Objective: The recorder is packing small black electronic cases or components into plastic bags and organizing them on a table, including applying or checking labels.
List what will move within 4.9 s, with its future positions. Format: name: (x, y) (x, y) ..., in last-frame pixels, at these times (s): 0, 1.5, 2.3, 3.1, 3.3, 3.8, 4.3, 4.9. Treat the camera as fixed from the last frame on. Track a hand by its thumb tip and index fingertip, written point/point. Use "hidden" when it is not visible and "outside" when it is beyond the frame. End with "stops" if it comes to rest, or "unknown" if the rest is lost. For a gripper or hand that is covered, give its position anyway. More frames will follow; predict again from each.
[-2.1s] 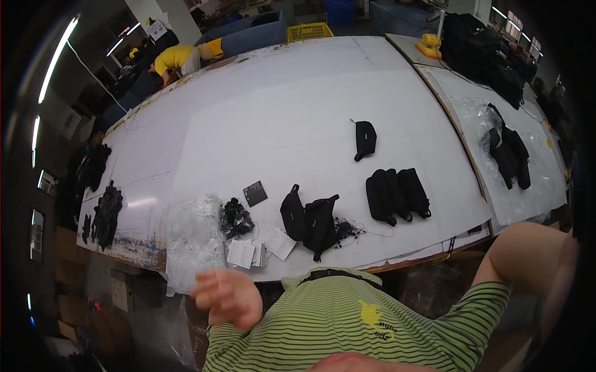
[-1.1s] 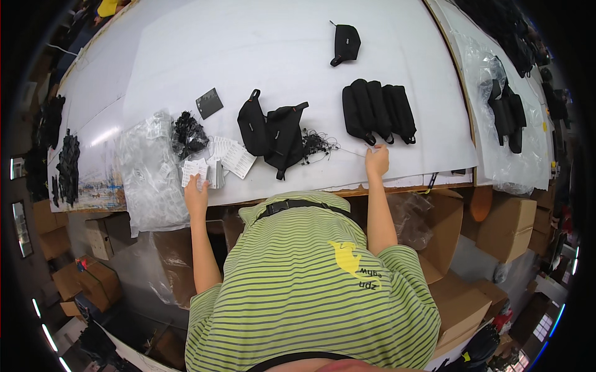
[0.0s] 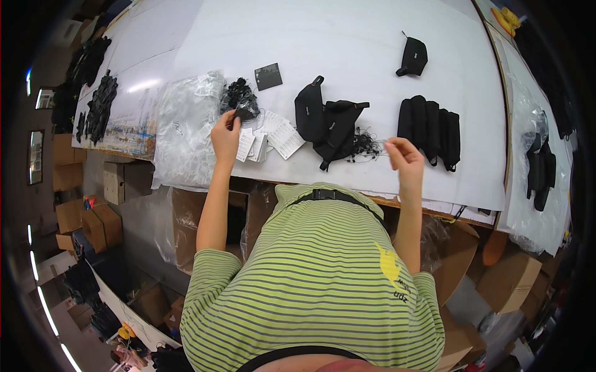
black zippered pouch: (309, 112) (309, 112) (333, 136) (311, 144) (311, 144) (311, 144) (311, 144) (311, 161)
black hang tag with white label: (245, 114) (344, 126) (362, 126) (315, 148) (323, 147) (326, 152) (329, 154) hidden
thin black tag string: (382, 144) (351, 125) (358, 128) (318, 150) (321, 158) (330, 163) (331, 164) hidden
left hand: (238, 119)/(235, 111) (343, 127)/(345, 128) (337, 125)/(337, 120) (293, 147)/(294, 147) (310, 155)/(310, 153) (325, 167)/(324, 166) (327, 167)/(325, 166) (334, 198)/(332, 195)
right hand: (386, 145)/(385, 144) (351, 131)/(349, 136) (363, 131)/(361, 133) (342, 153)/(345, 150) (344, 152)/(346, 151) (335, 158)/(334, 161) (335, 159)/(337, 163) (324, 172)/(317, 158)

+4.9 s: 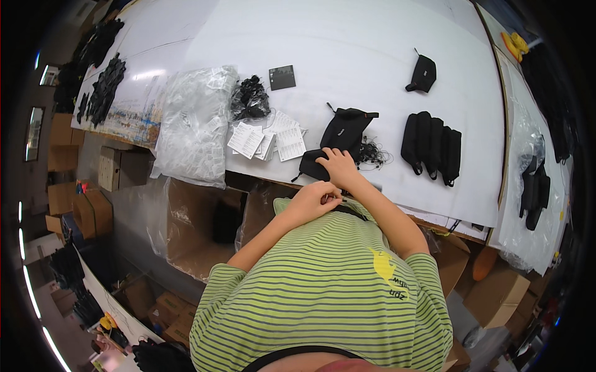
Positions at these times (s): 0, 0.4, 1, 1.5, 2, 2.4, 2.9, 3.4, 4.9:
black zippered pouch: (316, 165) (330, 167) (334, 173) (321, 175) (318, 183) (317, 183) (327, 200) (312, 183) (351, 177)
left hand: (337, 202)/(336, 199) (320, 181)/(323, 170) (315, 182)/(322, 177) (310, 187)/(315, 182) (308, 190)/(313, 186) (303, 186)/(308, 186) (301, 206)/(303, 198) (295, 192)/(290, 184) (346, 183)/(350, 175)
right hand: (327, 177)/(321, 162) (337, 169)/(334, 158) (344, 178)/(346, 158) (335, 188)/(335, 181) (328, 193)/(329, 188) (328, 189)/(328, 185) (346, 186)/(334, 168) (405, 177)/(407, 179) (355, 175)/(363, 176)

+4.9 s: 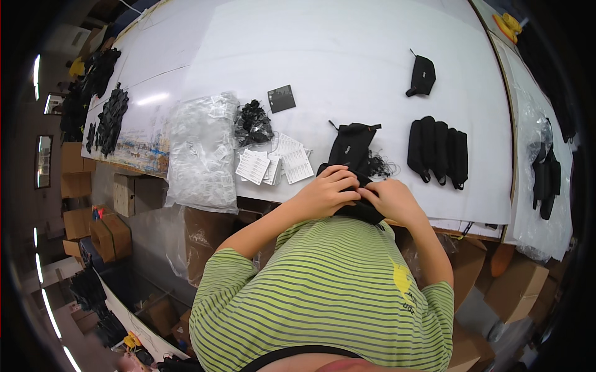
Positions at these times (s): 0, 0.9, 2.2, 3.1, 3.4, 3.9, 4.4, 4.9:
black zippered pouch: (356, 200) (320, 175) (303, 180) (292, 161) (303, 171) (289, 159) (285, 159) (296, 147)
left hand: (352, 204)/(355, 197) (220, 151)/(208, 144) (300, 141)/(302, 137) (306, 160)/(311, 140) (316, 166)/(321, 153) (303, 145)/(312, 138) (299, 140)/(309, 134) (296, 133)/(305, 131)
right hand: (361, 195)/(369, 194) (354, 201)/(366, 198) (328, 202)/(336, 198) (337, 157)/(343, 138) (348, 147)/(349, 142) (316, 191)/(318, 188) (303, 202)/(305, 199) (310, 196)/(307, 178)

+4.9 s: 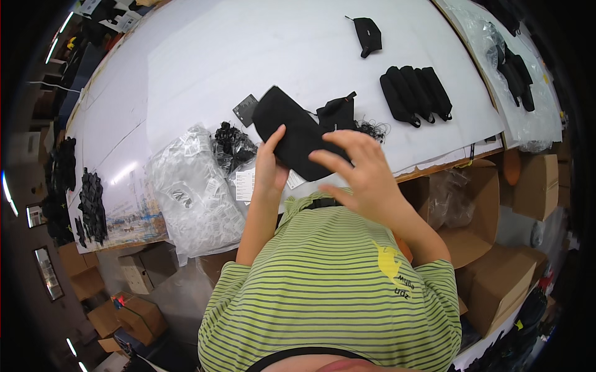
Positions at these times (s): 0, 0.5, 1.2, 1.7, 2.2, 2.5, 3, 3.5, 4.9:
black zippered pouch: (296, 136) (332, 169) (397, 129) (442, 94) (452, 93) stops
black hang tag with white label: hidden hidden (253, 181) (253, 181) (253, 175) (289, 168) (365, 144) (369, 143) (392, 152)
thin black tag string: hidden hidden hidden hidden (376, 143) (381, 141) (374, 134) stops
left hand: (284, 129)/(291, 124) (303, 164)/(290, 132) (270, 160)/(254, 148) (248, 186)/(228, 183) (244, 173)/(241, 181) (285, 160)/(276, 160) (364, 144)/(362, 135) (371, 143)/(373, 132) (376, 135)/(374, 136)
right hand: (330, 181)/(320, 163) (354, 174)/(347, 148) (412, 149)/(416, 132) (451, 114)/(453, 99) (384, 147)/(382, 143) (387, 131)/(390, 131) (376, 135)/(377, 137) (379, 134)/(380, 132) (384, 133)/(382, 138)

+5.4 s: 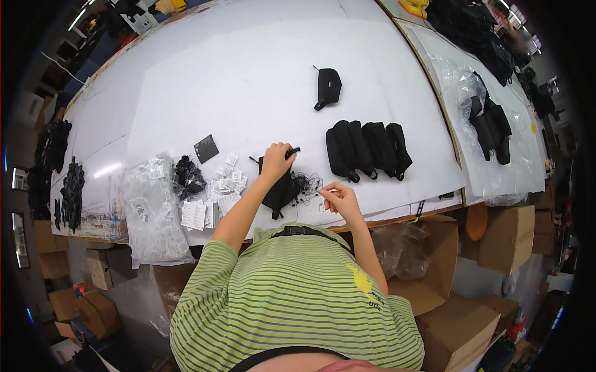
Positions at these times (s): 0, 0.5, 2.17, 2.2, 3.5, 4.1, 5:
black zippered pouch: (278, 184) (275, 191) hidden hidden (307, 200) (297, 208) (280, 229)
black hang tag with white label: (294, 198) (281, 192) hidden hidden hidden hidden hidden
thin black tag string: (317, 193) (283, 203) (288, 190) (288, 190) hidden hidden hidden
left hand: (293, 155)/(289, 152) (279, 205)/(275, 207) (286, 195)/(286, 195) (286, 195)/(286, 195) (297, 216)/(293, 210) (274, 217)/(275, 208) (260, 234)/(260, 225)
right hand: (320, 191)/(319, 193) (288, 199)/(291, 197) (297, 186)/(296, 194) (297, 186)/(297, 194) (316, 198)/(307, 187) (320, 203)/(309, 191) (307, 222)/(300, 205)

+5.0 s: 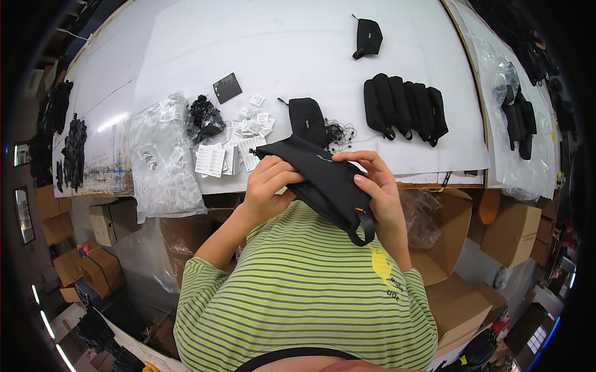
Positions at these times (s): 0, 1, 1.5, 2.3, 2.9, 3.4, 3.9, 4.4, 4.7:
black zippered pouch: (321, 181) (300, 169) (307, 184) (323, 156) (325, 166) (319, 146) (292, 129) (328, 155) (324, 143)
black hang tag with white label: hidden (383, 170) (373, 136) (348, 114) hidden hidden hidden hidden hidden
small white desiccant packet: hidden hidden hidden hidden (264, 121) (289, 111) hidden hidden hidden
left hand: (296, 185)/(301, 176) (286, 179)/(279, 170) (301, 194)/(298, 189) (312, 166)/(306, 156) (272, 122)/(266, 122) (277, 112)/(274, 110) (290, 134)/(290, 120) (330, 148)/(328, 138) (325, 130)/(326, 127)
right hand: (358, 176)/(349, 157) (378, 175)/(386, 171) (384, 117)/(370, 126) (352, 108)/(362, 125) (338, 182)/(349, 176) (338, 165)/(347, 160) (327, 142)/(330, 144) (364, 115)/(360, 102) (352, 139)/(357, 135)

